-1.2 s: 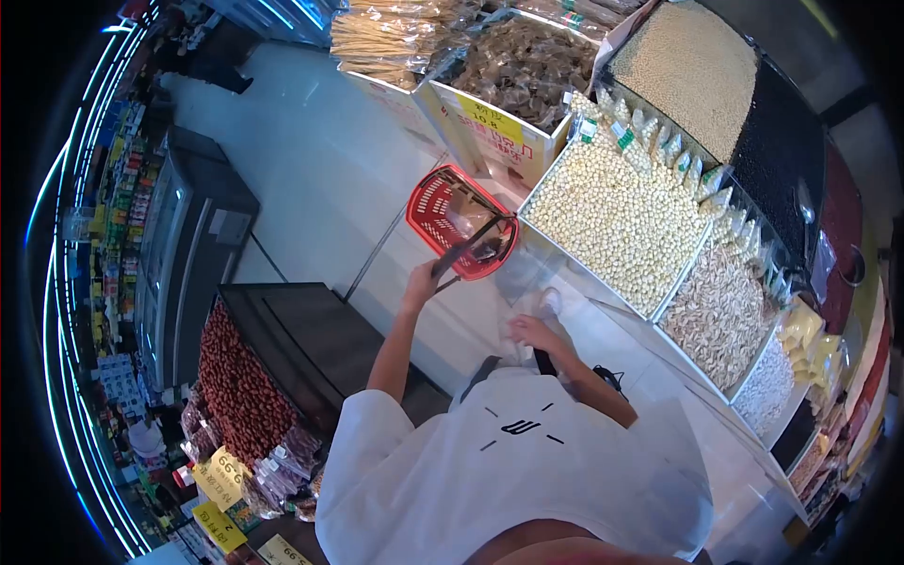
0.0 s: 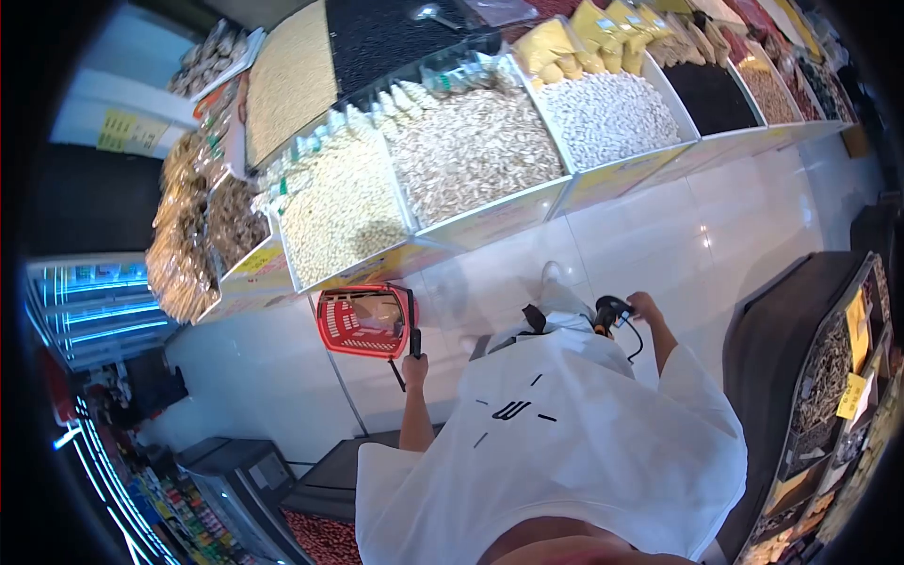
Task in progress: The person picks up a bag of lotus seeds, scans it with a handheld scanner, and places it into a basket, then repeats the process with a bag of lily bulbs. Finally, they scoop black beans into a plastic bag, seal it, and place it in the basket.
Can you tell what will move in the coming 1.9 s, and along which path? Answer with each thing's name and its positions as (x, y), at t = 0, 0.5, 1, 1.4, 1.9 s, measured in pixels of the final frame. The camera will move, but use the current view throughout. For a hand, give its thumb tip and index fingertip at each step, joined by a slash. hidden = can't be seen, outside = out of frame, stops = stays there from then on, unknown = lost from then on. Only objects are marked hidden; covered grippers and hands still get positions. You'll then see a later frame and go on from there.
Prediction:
red plastic shopping basket: (364, 321) (430, 292) (433, 275) (477, 253) (511, 245)
left hand: (422, 353)/(418, 361) (448, 293)/(452, 301) (454, 276)/(454, 292) (500, 257)/(503, 276) (558, 254)/(556, 267)
right hand: (625, 301)/(624, 304) (616, 246)/(614, 250) (650, 254)/(650, 260) (658, 197)/(656, 202) (618, 125)/(617, 130)

